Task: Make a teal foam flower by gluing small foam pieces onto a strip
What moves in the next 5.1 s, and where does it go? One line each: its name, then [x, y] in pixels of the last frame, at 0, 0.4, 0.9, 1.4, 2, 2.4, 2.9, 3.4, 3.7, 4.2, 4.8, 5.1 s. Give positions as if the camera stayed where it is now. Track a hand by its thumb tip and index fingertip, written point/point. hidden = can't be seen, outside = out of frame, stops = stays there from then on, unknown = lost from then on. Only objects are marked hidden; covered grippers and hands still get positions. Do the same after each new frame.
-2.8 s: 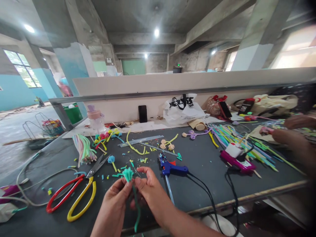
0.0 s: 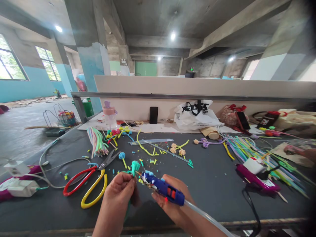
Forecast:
teal flower on a stem: [135, 167] [135, 169] [135, 171] [149, 175] [115, 174] [108, 189] [110, 203] [121, 212] [120, 215] stops
blue hot glue gun: [164, 188] [164, 187] [174, 172] [176, 172] [178, 168] [179, 174] stops
small teal foam piece: [140, 175] [140, 175] [140, 175] [140, 175] [140, 175] [128, 180] [130, 183] [115, 228] [113, 234] hidden hidden hidden
left hand: [138, 177]/[134, 183] [138, 178]/[133, 184] [139, 180]/[135, 189] [149, 185]/[147, 194] [116, 185]/[112, 194] [108, 201]/[103, 213] [109, 219]/[102, 228] [121, 226]/[116, 231] [121, 230]/[115, 235] [119, 231]/[114, 236] [120, 230]/outside [118, 231]/outside
right hand: [155, 193]/[162, 194] [157, 190]/[164, 193] [160, 175]/[162, 177] [161, 176]/[161, 173] [187, 178]/[182, 163] [135, 181]/[129, 179] [135, 175]/[131, 178] [133, 207]/[129, 217] [135, 211]/[128, 219] [130, 213]/[125, 220] [133, 213]/[126, 218] [125, 207]/[118, 208]

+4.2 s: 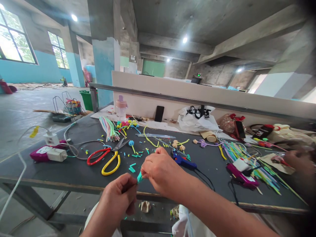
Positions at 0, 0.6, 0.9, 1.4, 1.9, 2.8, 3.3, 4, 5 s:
teal flower on a stem: [140, 177] [141, 177] [142, 175] [143, 179] [140, 178] [134, 179] [126, 176] [136, 178] [142, 177]
small teal foam piece: [148, 159] [148, 159] [148, 159] [148, 159] [148, 159] [148, 159] [146, 159] [153, 165] [158, 170]
left hand: [140, 185]/[136, 188] [140, 185]/[136, 190] [139, 185]/[136, 190] [143, 187]/[140, 191] [141, 182]/[138, 188] [135, 184]/[139, 193] [126, 183]/[127, 191] [137, 184]/[134, 194] [144, 183]/[136, 197]
right hand: [149, 174]/[145, 177] [150, 175]/[145, 177] [147, 168]/[143, 169] [146, 184]/[140, 174] [146, 183]/[138, 176] [152, 168]/[146, 161] [150, 159]/[147, 159] [157, 166]/[154, 168] [186, 164]/[180, 152]

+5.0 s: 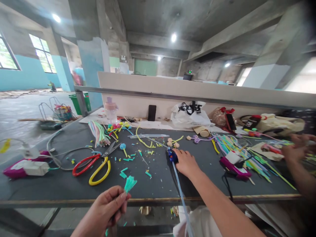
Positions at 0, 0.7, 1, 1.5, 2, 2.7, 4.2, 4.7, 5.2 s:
teal flower on a stem: [130, 184] [130, 169] [132, 170] [134, 171] [133, 171] [128, 170] [128, 181] [131, 185] [130, 187]
blue hot glue gun: [173, 157] [165, 179] [162, 188] [160, 190] [158, 190] [160, 189] [172, 155] stops
small teal foam piece: [149, 174] [149, 174] [149, 174] [149, 174] [149, 174] [149, 174] [143, 172] [132, 188] hidden
left hand: [131, 190]/[124, 206] [131, 177]/[129, 185] [132, 178]/[131, 184] [133, 179]/[132, 184] [133, 180]/[131, 189] [129, 176]/[128, 184] [128, 190]/[123, 205] [128, 195]/[124, 208] [126, 197]/[122, 210]
right hand: [179, 162]/[173, 151] [159, 190]/[159, 185] [157, 192]/[161, 196] [153, 194]/[159, 198] [150, 195]/[158, 200] [161, 195]/[159, 190] [148, 172]/[146, 176] [146, 187]/[136, 191] [140, 188]/[137, 193]

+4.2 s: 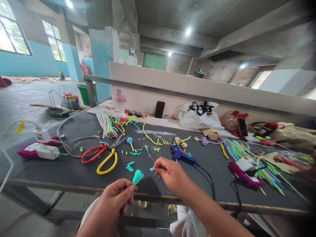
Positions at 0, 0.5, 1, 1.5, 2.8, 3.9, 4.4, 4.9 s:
teal flower on a stem: [138, 176] [140, 181] [139, 183] [138, 184] [138, 186] [137, 185] [141, 185] [148, 184]
small teal foam piece: [152, 169] [142, 184] hidden hidden hidden hidden hidden hidden
left hand: [138, 185]/[131, 199] [137, 190]/[132, 202] [134, 192]/[130, 204] [134, 193]/[135, 204] [136, 194]/[133, 203] [135, 193]/[132, 204] [137, 192]/[137, 199] [144, 191]/[144, 189]
right hand: [157, 169]/[155, 173] [157, 184]/[146, 188] [150, 185]/[146, 189] [147, 184]/[145, 189] [145, 187]/[143, 174] [139, 192]/[139, 169] [146, 198]/[141, 177] [150, 191]/[146, 177]

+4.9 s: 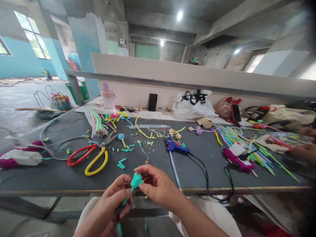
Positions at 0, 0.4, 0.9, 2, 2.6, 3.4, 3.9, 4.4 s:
teal flower on a stem: [137, 180] [136, 180] [139, 184] [140, 183] [139, 182] [136, 189] stops
left hand: [133, 188]/[133, 186] [133, 187]/[133, 181] [132, 187]/[134, 186] [139, 189]/[137, 182] [136, 186]/[135, 184] [134, 195]/[136, 196] [135, 193]/[136, 199] [136, 192]/[134, 200]
right hand: [139, 187]/[135, 173] [143, 187]/[136, 176] [143, 187]/[137, 180] [144, 185]/[140, 180] [148, 188]/[142, 179] [144, 194]/[135, 188] [141, 190]/[136, 190] [141, 189]/[136, 192]

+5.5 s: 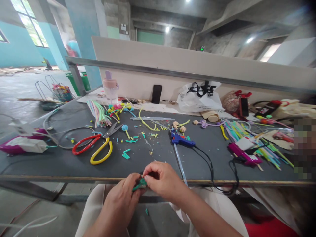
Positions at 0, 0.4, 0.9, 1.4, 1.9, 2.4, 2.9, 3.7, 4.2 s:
teal flower on a stem: [142, 182] [144, 182] [145, 181] [139, 172] [138, 165] [143, 154] [149, 139] [146, 138] [144, 139]
blue hot glue gun: [180, 139] [180, 139] [180, 139] [180, 139] [180, 139] [177, 139] [178, 139] [194, 138] [170, 157]
left hand: [139, 186]/[142, 180] [139, 186]/[143, 191] [142, 188]/[145, 188] [135, 174]/[141, 183] [136, 169]/[136, 176] [144, 159]/[140, 159] [149, 146]/[149, 148] [146, 144]/[146, 147] [145, 144]/[144, 148]
right hand: [149, 179]/[144, 181] [146, 181]/[142, 180] [147, 177]/[145, 179] [156, 159]/[152, 163] [176, 149]/[179, 161] [189, 150]/[181, 137] [185, 144]/[181, 136] [190, 141]/[180, 138] [161, 161]/[164, 165]

